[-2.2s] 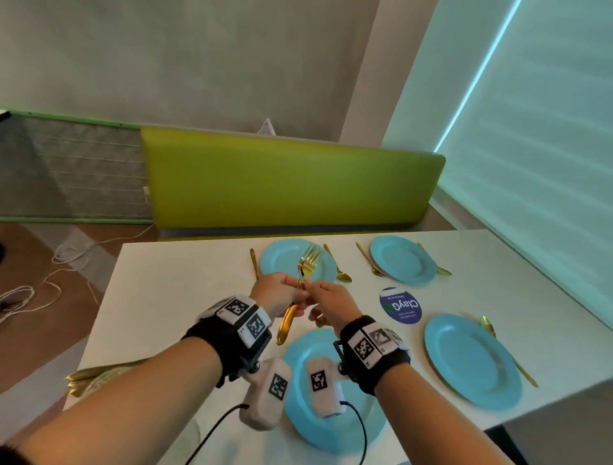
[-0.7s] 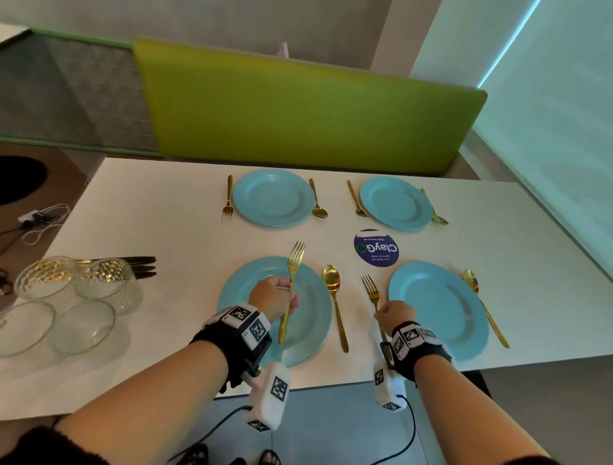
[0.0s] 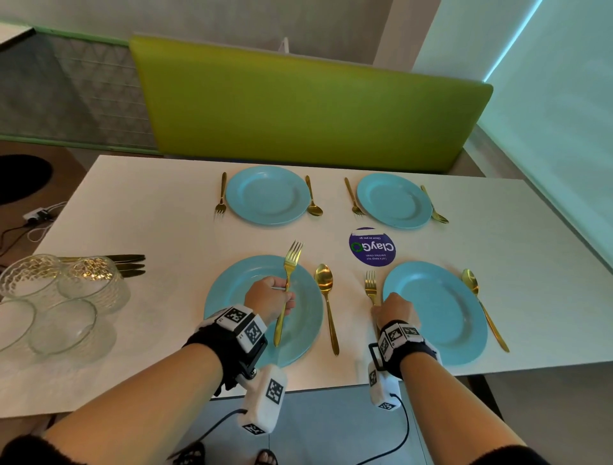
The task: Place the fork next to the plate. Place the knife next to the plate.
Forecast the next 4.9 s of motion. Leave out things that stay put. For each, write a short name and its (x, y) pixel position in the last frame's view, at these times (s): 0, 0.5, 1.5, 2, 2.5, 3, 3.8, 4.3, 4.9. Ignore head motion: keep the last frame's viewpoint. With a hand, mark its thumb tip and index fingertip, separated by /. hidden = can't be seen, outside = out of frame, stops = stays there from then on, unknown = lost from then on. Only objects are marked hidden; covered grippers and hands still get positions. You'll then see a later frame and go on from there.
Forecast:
gold fork: (374, 300) (376, 300) (376, 299) (380, 311) stops
gold fork: (285, 291) (287, 290) (296, 298) (266, 305) (197, 324) (194, 319) (206, 307) stops
left hand: (287, 293)/(289, 285) (289, 292)/(291, 284) (299, 300)/(300, 293) (269, 298)/(268, 299) (174, 302)/(170, 310) (139, 280)/(139, 285) (137, 257)/(143, 258) (130, 206)/(137, 206) (15, 225)/(43, 215)
right hand: (382, 309)/(387, 308) (378, 307)/(391, 307) (365, 301)/(380, 303) (265, 308)/(266, 313) (190, 326)/(187, 335) (190, 321)/(197, 323) (202, 315)/(217, 315) (203, 284)/(209, 301) (192, 268)/(197, 276)

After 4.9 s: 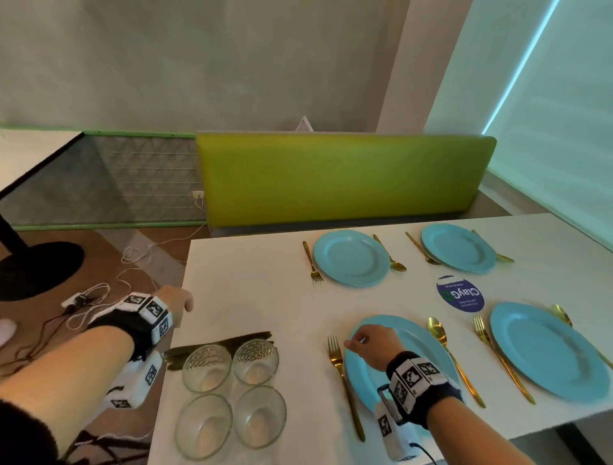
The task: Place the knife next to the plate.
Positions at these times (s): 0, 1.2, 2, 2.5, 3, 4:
gold knife: hidden hidden hidden (316, 277) (355, 318) (327, 374)
gold knife: (218, 349) (233, 333) (246, 285) (332, 270) (316, 285) (307, 283)
left hand: (176, 320)/(189, 306) (206, 340)/(209, 334) (227, 297)/(226, 299) (315, 290)/(321, 291) (312, 300)/(316, 301) (304, 292)/(310, 293)
right hand: (343, 339)/(354, 346) (322, 344)/(329, 351) (336, 342)/(341, 348) (324, 269)/(327, 285) (355, 321)/(356, 334) (334, 380)/(340, 379)

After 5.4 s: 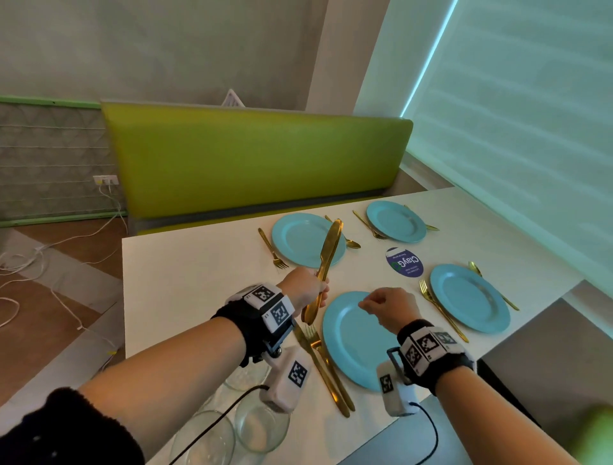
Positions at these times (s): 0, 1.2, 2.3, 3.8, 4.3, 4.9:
gold knife: hidden hidden hidden (397, 263) (381, 220) (367, 219)
gold knife: (323, 270) (374, 246) (385, 247) (367, 254) (315, 225) (300, 220)
left hand: (323, 282)/(331, 283) (369, 256)/(381, 256) (380, 253)/(391, 256) (369, 278)/(375, 280) (318, 227)/(319, 233) (301, 223)/(305, 225)
right hand: (360, 299)/(364, 304) (432, 304)/(439, 315) (434, 311)/(436, 311) (375, 280)/(372, 283) (379, 227)/(377, 228) (366, 227)/(368, 231)

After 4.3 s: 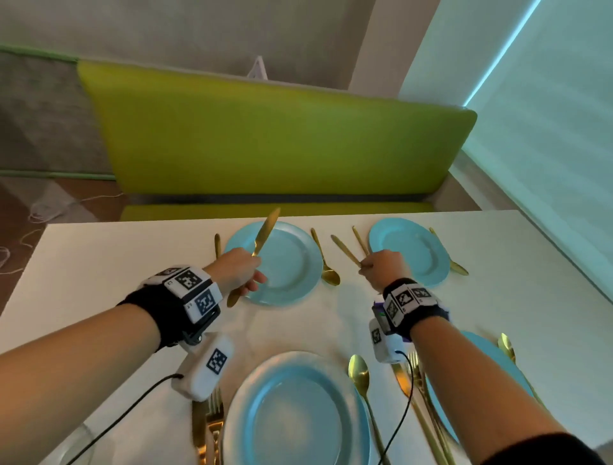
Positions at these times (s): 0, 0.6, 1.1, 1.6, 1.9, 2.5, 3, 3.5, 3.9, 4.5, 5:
gold knife: (356, 261) (356, 248) (354, 245) (354, 244) (355, 245) (360, 258) stops
gold knife: (255, 253) (243, 240) (239, 244) (241, 245) (247, 245) (253, 258) (169, 342) (170, 289) (192, 266) (201, 254) (201, 252)
left hand: (257, 258)/(259, 266) (245, 244)/(248, 249) (239, 247)/(244, 251) (243, 249)/(247, 253) (248, 249)/(253, 253) (248, 265)/(254, 274) (144, 370)/(148, 365) (117, 257)/(107, 271) (77, 231)/(85, 241) (77, 235)/(78, 238) (74, 240)/(76, 241)
right hand: (362, 265)/(361, 264) (358, 253)/(361, 259) (365, 254)/(364, 259) (363, 252)/(364, 257) (362, 251)/(365, 256) (346, 259)/(348, 251) (166, 372)/(158, 371) (177, 292)/(183, 289) (201, 267)/(203, 274) (209, 256)/(213, 261) (211, 255)/(213, 260)

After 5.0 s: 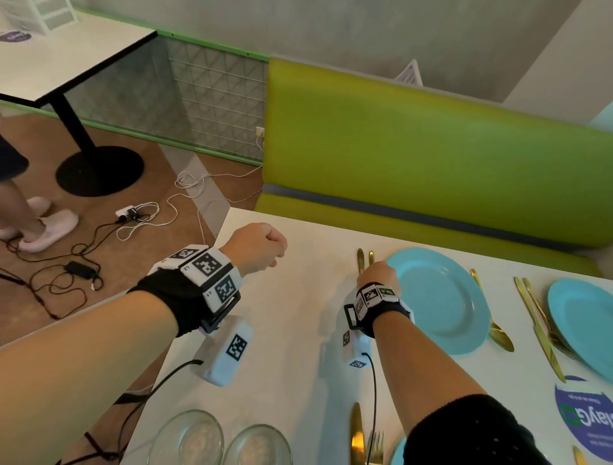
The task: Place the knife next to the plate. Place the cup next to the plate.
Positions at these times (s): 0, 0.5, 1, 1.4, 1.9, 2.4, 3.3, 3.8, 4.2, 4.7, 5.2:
gold knife: (361, 270) (363, 295) stops
clear textured glass: (207, 444) (207, 444) (207, 444) (207, 444) (206, 464) outside (533, 429) (599, 382) (591, 385) (591, 395) (598, 405)
left hand: (282, 241)/(287, 244) (294, 255)/(300, 261) (235, 363)/(233, 329) outside/(113, 436) outside outside outside/(539, 429) outside/(610, 370) outside/(590, 367) outside/(590, 376) outside/(586, 379)
right hand: (372, 276)/(369, 281) (385, 272)/(388, 284) (381, 456)/(383, 453) outside outside outside outside outside outside outside outside

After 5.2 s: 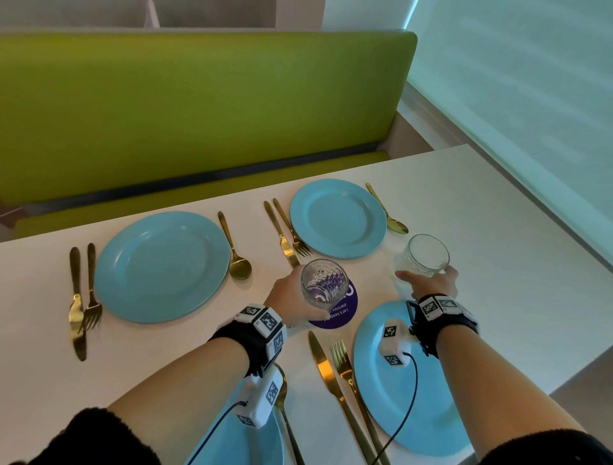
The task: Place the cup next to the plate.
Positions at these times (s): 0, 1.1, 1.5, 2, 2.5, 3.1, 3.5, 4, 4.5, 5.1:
clear textured glass: outside outside outside outside outside outside (40, 368) (85, 354) (98, 356) (101, 367)
clear textured glass: outside outside outside outside outside (99, 404) (237, 320) (255, 310) stops
left hand: (332, 317)/(312, 268) (199, 411)/(183, 354) outside outside outside outside (59, 411)/(44, 338) (102, 390)/(86, 329) (115, 392)/(99, 331) (115, 403)/(101, 341)
right hand: (396, 271)/(440, 267) (338, 382)/(415, 354) outside/(120, 450) outside outside (69, 438)/(140, 384) (212, 339)/(264, 315) (230, 327)/(281, 305) (229, 333)/(283, 305) (251, 355)/(303, 312)

